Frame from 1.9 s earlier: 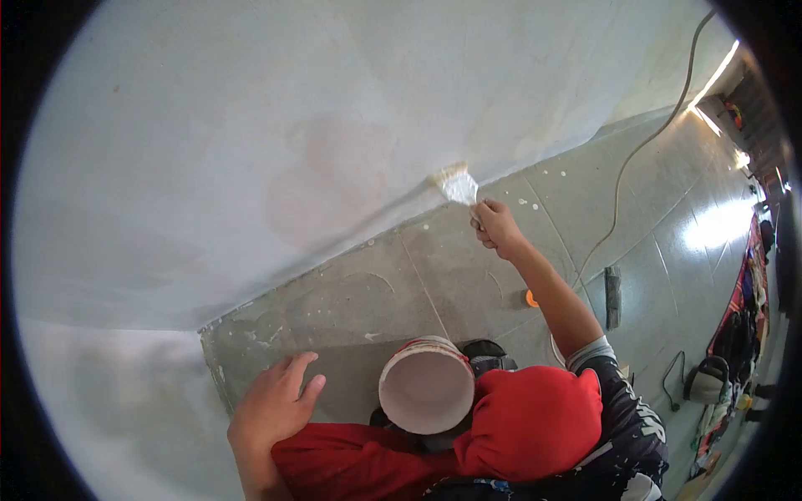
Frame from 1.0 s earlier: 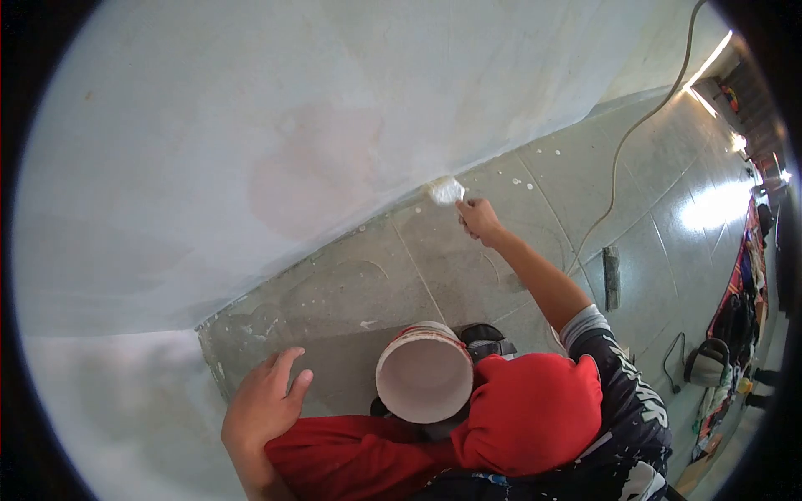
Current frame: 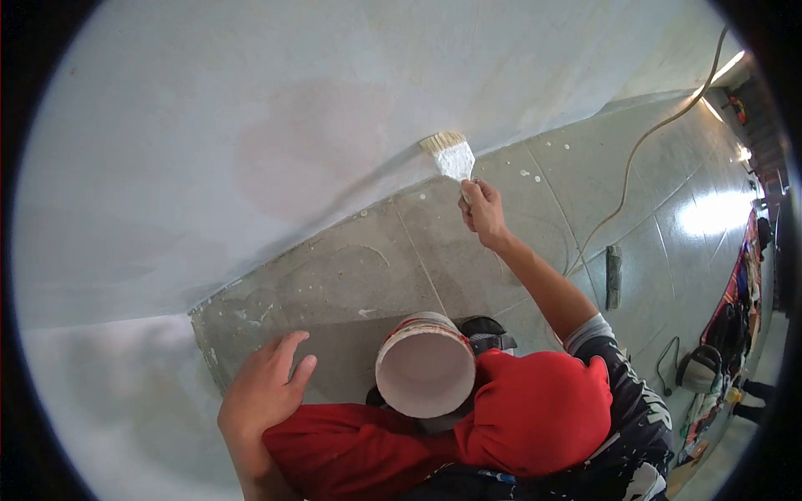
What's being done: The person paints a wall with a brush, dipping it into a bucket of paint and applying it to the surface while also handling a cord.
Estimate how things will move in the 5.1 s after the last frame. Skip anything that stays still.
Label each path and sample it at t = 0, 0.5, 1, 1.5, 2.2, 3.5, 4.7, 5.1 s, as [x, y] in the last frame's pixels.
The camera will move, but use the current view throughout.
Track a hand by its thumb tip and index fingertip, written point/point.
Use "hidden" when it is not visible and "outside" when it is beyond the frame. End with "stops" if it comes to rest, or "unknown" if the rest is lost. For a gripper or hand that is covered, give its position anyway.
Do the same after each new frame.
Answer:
white paint brush: [455, 160] [452, 206] [415, 337] [403, 365] hidden [413, 373] [476, 309] [558, 145]
left hand: [309, 357]/[301, 334] [306, 370]/[296, 346] [300, 378]/[290, 358] [308, 403]/[298, 374] [305, 407]/[297, 390] [299, 408]/[293, 380] [320, 377]/[310, 348] [330, 355]/[321, 329]
right hand: [466, 179]/[464, 196] [472, 214]/[476, 231] [455, 327]/[451, 319] [427, 375]/[421, 369] [424, 363]/[417, 360] [420, 364]/[428, 357] [495, 290]/[500, 318] [571, 161]/[556, 174]

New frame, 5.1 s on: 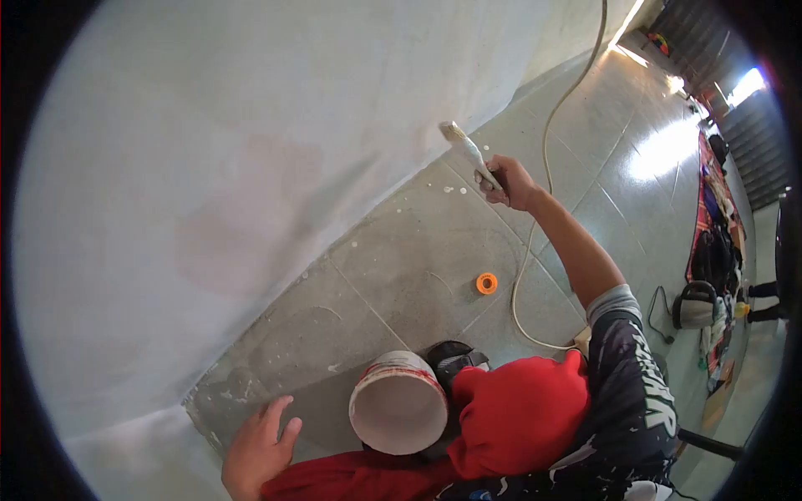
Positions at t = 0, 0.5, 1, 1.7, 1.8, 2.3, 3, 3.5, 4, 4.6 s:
white paint brush: [469, 150] [485, 140] [481, 138] [484, 142] [480, 138] [489, 102] [493, 109] [502, 63] [510, 55] [498, 79]
left hand: [295, 421]/[284, 399] [297, 399]/[286, 386] [301, 391]/[291, 379] [298, 394]/[289, 382] [297, 393]/[288, 380] [295, 395]/[286, 381] [296, 405]/[284, 388] unknown
right hand: [488, 162]/[476, 180] [504, 145]/[503, 157] [500, 142]/[501, 153] [498, 146]/[501, 156] [498, 140]/[501, 151] [512, 110]/[508, 121] [512, 108]/[520, 122] [529, 73]/[526, 91] [535, 60]/[533, 66] [517, 90]/[524, 90]

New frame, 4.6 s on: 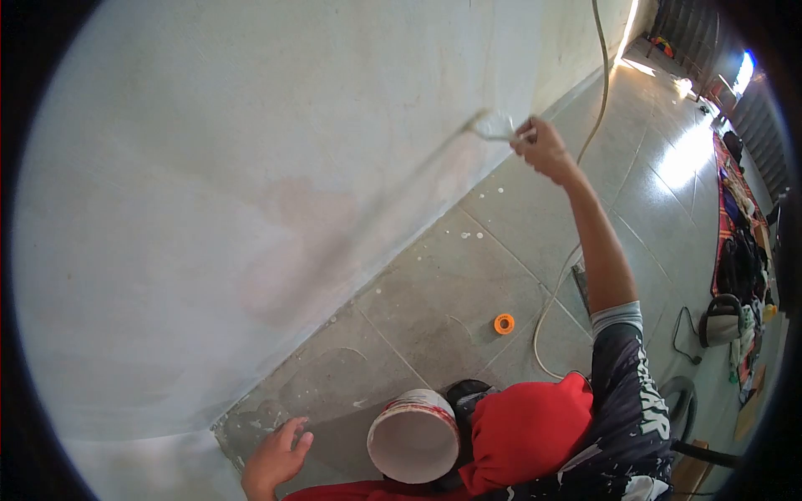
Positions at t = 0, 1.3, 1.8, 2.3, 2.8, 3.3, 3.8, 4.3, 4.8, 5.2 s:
white paint brush: [495, 128] [470, 163] [450, 192] [473, 16] [472, 121] [468, 101] outside [490, 12] [495, 78] [477, 54]
left hand: [309, 434]/[300, 419] [307, 440]/[299, 425] [308, 437]/[299, 420] [306, 436]/[298, 421] [306, 442]/[297, 426] [306, 445]/[298, 427] [311, 461]/[304, 441] [323, 475]/[310, 448] [333, 462]/[321, 437] [338, 458]/[325, 431]
right hand: [513, 137]/[521, 135] [488, 167]/[493, 164] [468, 194]/[475, 195] [499, 57]/[499, 46] [497, 121]/[500, 120] [487, 113]/[494, 117] outside [522, 14]/[523, 13] [521, 83]/[524, 85] [500, 66]/[510, 67]

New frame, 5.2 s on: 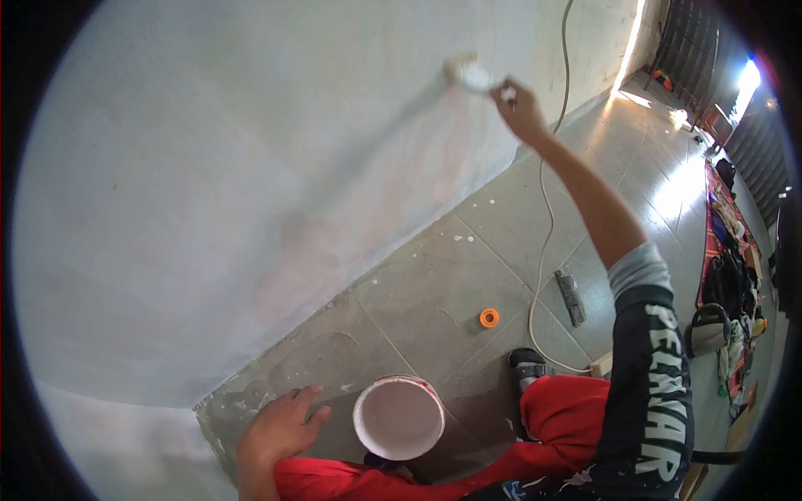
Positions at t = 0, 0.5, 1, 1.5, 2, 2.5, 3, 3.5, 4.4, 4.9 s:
white paint brush: [474, 76] [464, 51] [438, 193] [383, 395] [393, 422] [391, 415] [392, 408] [384, 419] [384, 415] [383, 425]
left hand: [326, 408]/[316, 386] [332, 407]/[319, 383] [329, 409]/[318, 387] [324, 414]/[315, 393] [317, 420]/[307, 399] [317, 422]/[306, 402] stops
right hand: [491, 86]/[499, 88] [476, 72]/[485, 67] [454, 200]/[461, 191] [416, 381]/[401, 374] [419, 425]/[403, 423] [415, 420]/[402, 418] [415, 418]/[411, 417] [404, 420]/[385, 417] [402, 420]/[402, 420] [399, 418]/[383, 413]

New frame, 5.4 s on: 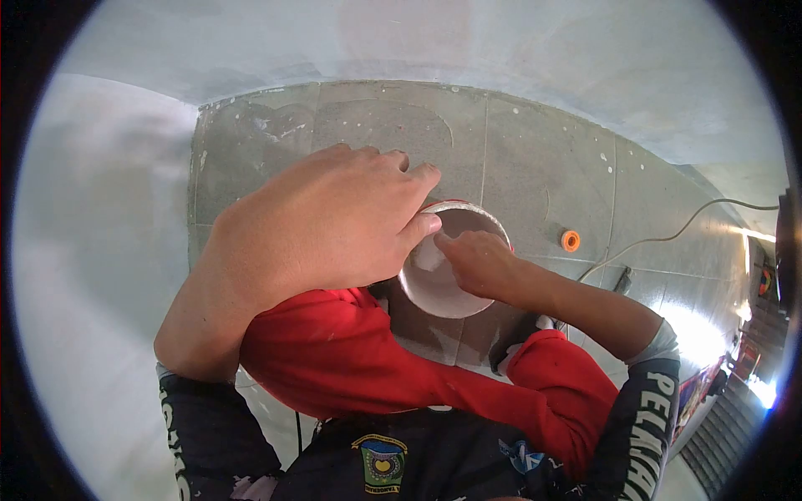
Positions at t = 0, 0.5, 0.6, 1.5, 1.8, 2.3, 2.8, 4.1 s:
white paint brush: [431, 252] [438, 251] [442, 249] [545, 222] [577, 196] [676, 139] [665, 165] [720, 159]
left hand: [417, 217]/[411, 175] [419, 214]/[412, 173] [420, 213]/[411, 173] [424, 198]/[415, 160] [449, 205]/[436, 162] [464, 227]/[437, 183] [467, 198]/[429, 169] [492, 186]/[455, 157]
right hand: [460, 258]/[448, 243] [476, 259]/[463, 241] [481, 258]/[468, 242] [591, 232]/[554, 229] [620, 210]/[586, 222] [678, 160]/[668, 165] [664, 181]/[662, 185] [718, 180]/[715, 186]

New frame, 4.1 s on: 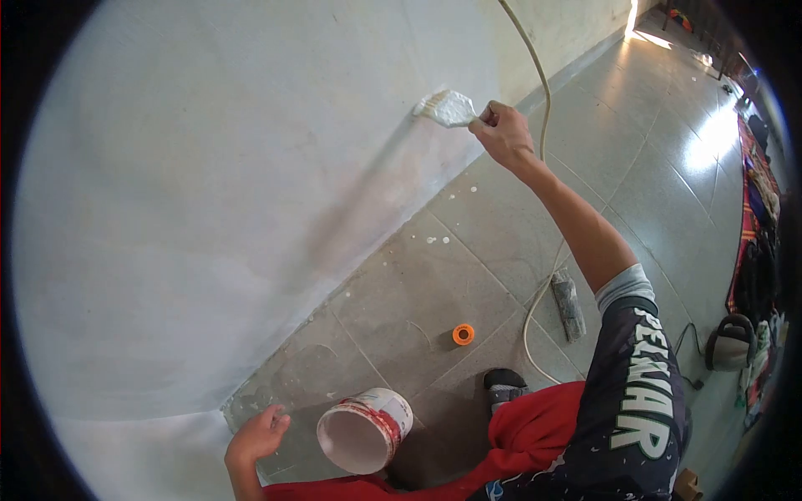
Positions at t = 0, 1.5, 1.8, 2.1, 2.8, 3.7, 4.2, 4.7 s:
white paint brush: [451, 110] [454, 177] [459, 194] [455, 188] [446, 185] [451, 192] [431, 112] [425, 123]
left hand: [287, 416]/[280, 407] [278, 472]/[269, 466] [270, 453]/[262, 445] [272, 439]/[264, 430] [276, 436]/[266, 426] [275, 432]/[265, 422] [277, 430]/[267, 420] [276, 426]/[266, 414]
right hand: [476, 125]/[488, 128] [465, 190]/[477, 192] [470, 205]/[480, 203] [469, 200]/[477, 197] [456, 203]/[468, 201] [460, 202]/[471, 198] [450, 127]/[463, 129] [441, 146]/[459, 147]

